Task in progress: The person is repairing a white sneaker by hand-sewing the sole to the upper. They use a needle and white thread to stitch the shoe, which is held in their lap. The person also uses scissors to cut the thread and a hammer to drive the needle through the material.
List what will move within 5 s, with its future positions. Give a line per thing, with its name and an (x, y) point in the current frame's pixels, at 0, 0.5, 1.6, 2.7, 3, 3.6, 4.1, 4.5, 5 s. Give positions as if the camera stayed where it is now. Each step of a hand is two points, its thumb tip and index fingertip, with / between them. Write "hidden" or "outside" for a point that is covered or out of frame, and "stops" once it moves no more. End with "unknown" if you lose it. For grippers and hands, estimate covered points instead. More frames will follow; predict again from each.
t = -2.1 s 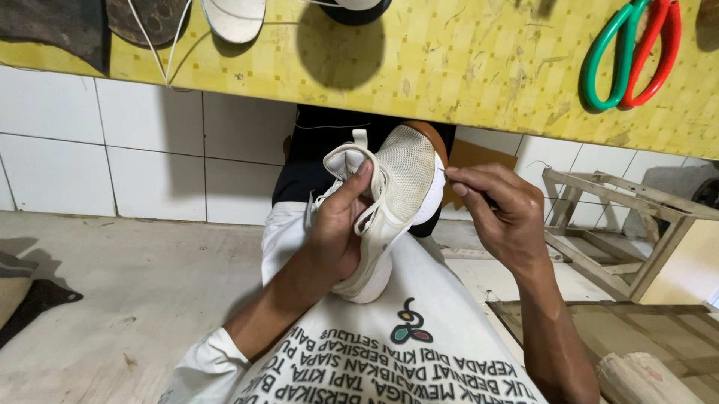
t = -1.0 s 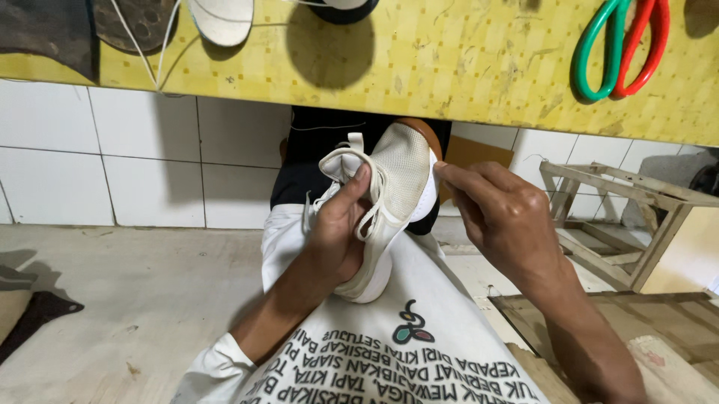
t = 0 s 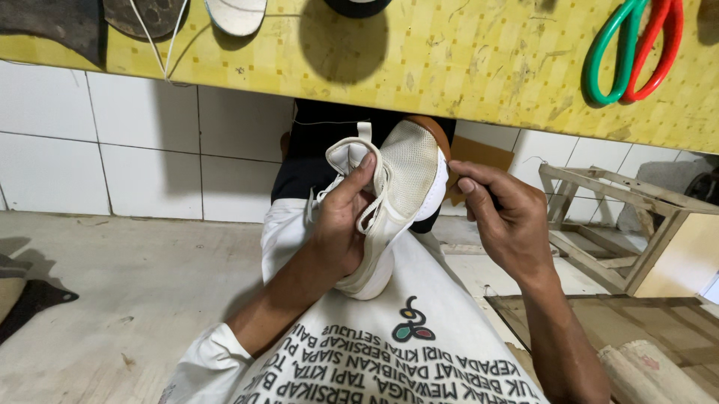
wooden-handled stitching awl: (479, 186) (475, 189) (480, 182) (473, 177) (471, 178) (458, 179) (462, 181) (474, 177) (474, 177)
left hand: (374, 157)/(407, 155) (374, 160)/(404, 156) (364, 162)/(399, 159) (364, 159)/(393, 150) (364, 158)/(397, 151) (369, 168)/(402, 153) (361, 164)/(398, 153) (360, 155)/(388, 151) (362, 156)/(392, 151)
right hand: (470, 186)/(454, 169) (463, 186)/(448, 171) (466, 180)/(455, 167) (455, 174)/(444, 164) (453, 173)/(444, 163) (455, 180)/(445, 166) (456, 182)/(443, 167) (466, 178)/(449, 164) (464, 176)/(446, 164)

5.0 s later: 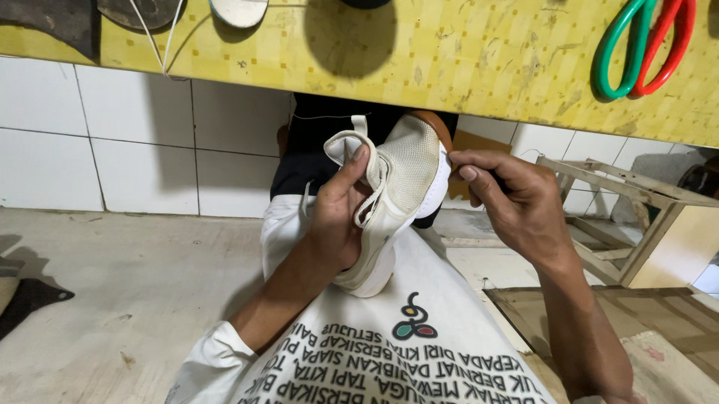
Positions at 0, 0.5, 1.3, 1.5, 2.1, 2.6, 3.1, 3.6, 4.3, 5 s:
white sneaker: (385, 199) (385, 198) (383, 200) (384, 200) (370, 242) (322, 279) (404, 209) (379, 210) (364, 229) (349, 251)
wooden-handled stitching awl: (483, 174) (483, 175) hidden hidden hidden (403, 286) (476, 254) (443, 234) (420, 238) (411, 233)
left hand: (369, 153)/(398, 147) (372, 153)/(401, 149) (371, 162)/(407, 156) (369, 157)/(407, 154) (399, 222)/(408, 213) (382, 289)/(370, 291) (472, 228)/(452, 237) (429, 211)/(415, 222) (403, 214)/(397, 226) (361, 242)/(379, 241)
right hand: (472, 174)/(454, 161) (471, 173)/(454, 160) (461, 181)/(451, 183) (459, 174)/(448, 175) (457, 258)/(454, 234) (421, 279)/(403, 232) (491, 249)/(474, 207) (449, 218)/(439, 202) (393, 262)/(413, 209) (411, 242)/(393, 217)

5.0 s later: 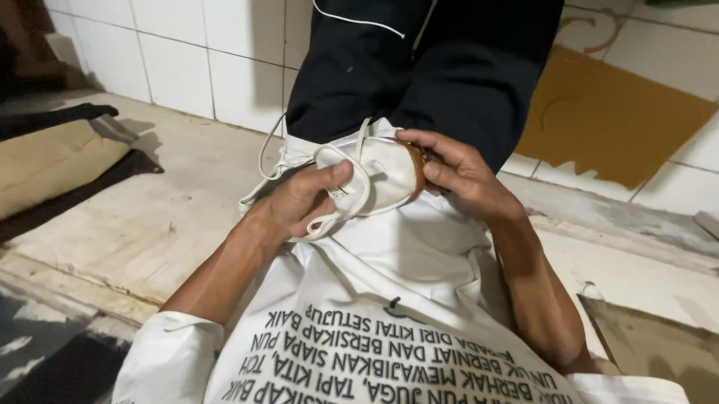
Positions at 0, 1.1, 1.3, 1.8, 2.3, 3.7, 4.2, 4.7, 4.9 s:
white sneaker: (343, 183) (289, 164) (283, 161) (315, 156) (323, 159) (319, 160) (329, 166) (330, 176) (323, 162)
wooden-handled stitching awl: (433, 159) (420, 157) (416, 152) (403, 135) (408, 138) (414, 149) (417, 154) (435, 166) (450, 151)
left hand: (357, 169)/(386, 172) (354, 227)/(359, 180) (362, 229)/(356, 177) (320, 128)/(348, 141) (351, 120)/(380, 131) (326, 100)/(376, 136) (341, 167)/(358, 165) (338, 158)/(351, 143) (332, 152)/(346, 128)
right hand: (431, 171)/(407, 138) (401, 188)/(388, 134) (394, 186)/(384, 128) (381, 156)/(378, 119) (388, 146)/(386, 114) (394, 176)/(375, 125) (395, 201)/(374, 145) (427, 160)/(415, 119) (447, 150)/(432, 115)

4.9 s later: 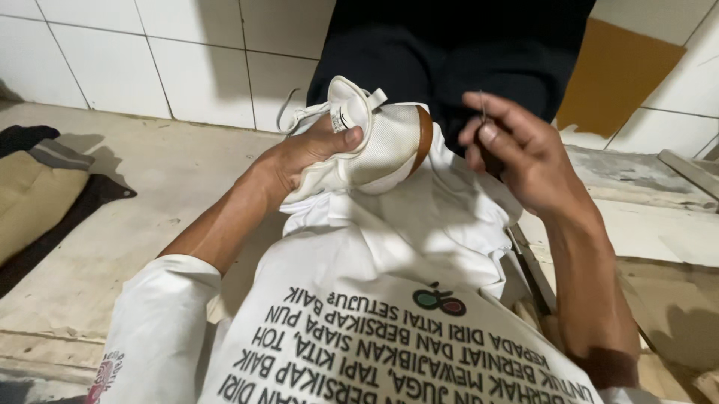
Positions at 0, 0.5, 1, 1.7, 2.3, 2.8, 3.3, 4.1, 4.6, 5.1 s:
white sneaker: (356, 148) (347, 126) (350, 129) (351, 137) (352, 141) (349, 139) (350, 131) (348, 170) stops
wooden-handled stitching awl: (488, 144) (479, 148) (473, 154) (475, 165) (456, 165) (452, 165) (458, 153) (446, 189) (456, 207) (450, 189)
left hand: (367, 137)/(381, 118) (353, 105)/(378, 84) (356, 104)/(380, 91) (388, 120)/(392, 105) (379, 155)/(385, 139) (384, 153)/(379, 141) (387, 146)/(376, 139) (384, 183)/(384, 175) (393, 182)/(399, 170) (384, 181)/(387, 175)
right hand: (484, 142)/(470, 106) (450, 161)/(436, 138) (453, 157)/(432, 139) (458, 160)/(439, 147) (443, 160)/(432, 156) (447, 163)/(433, 156) (447, 151)/(433, 151) (431, 190)/(425, 186) (441, 209)/(440, 199) (437, 194)/(430, 186)

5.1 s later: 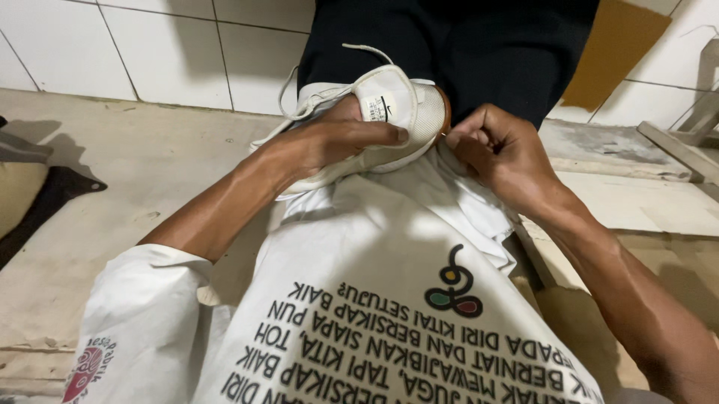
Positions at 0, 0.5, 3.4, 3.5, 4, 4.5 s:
white sneaker: (362, 126) (362, 127) (443, 91) (443, 91) (407, 75) (449, 62)
wooden-handled stitching awl: (474, 141) (463, 137) (687, 112) stops
white sewing thread: hidden hidden (660, 70) (601, 81) (562, 69) (545, 53)
left hand: (398, 137)/(401, 128) (400, 136)/(398, 126) outside outside (525, 119)/(511, 106) (519, 119)/(498, 113)
right hand: (459, 148)/(452, 139) (454, 141)/(447, 134) outside/(714, 83) (633, 132)/(610, 116) (566, 111)/(557, 98) (538, 65)/(541, 65)

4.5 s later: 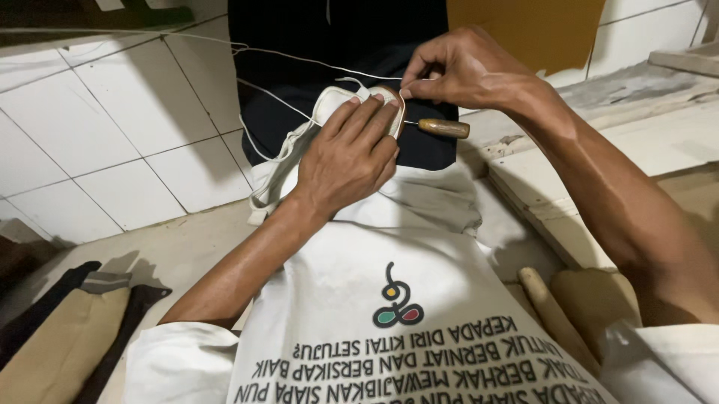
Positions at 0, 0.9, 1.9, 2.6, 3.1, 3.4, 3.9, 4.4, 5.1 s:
white sneaker: (326, 135) (330, 157) (330, 157) (335, 129) (347, 163) (345, 159) (349, 157) (351, 153) (356, 154)
wooden-handled stitching awl: (440, 128) (440, 128) hidden (433, 113) (449, 143) (440, 139) (442, 136) (426, 129) hidden
white sewing thread: (399, 92) (485, 104) (302, 99) hidden hidden hidden hidden hidden hidden
left hand: (400, 149)/(384, 151) (9, 253)/(43, 251) (262, 115)/(282, 125) (321, 154)/(326, 166) (382, 160)/(387, 153) (362, 161)/(376, 154) (362, 176)/(380, 167) (363, 164)/(375, 152) (362, 167)/(370, 169)
right hand: (407, 99)/(410, 97) (584, 81)/(564, 85) (357, 112)/(352, 103) (423, 131)/(424, 115) (435, 158)/(434, 138) (427, 156)/(432, 139) (426, 152)/(430, 136) (407, 142)/(402, 96) (421, 145)/(416, 97)

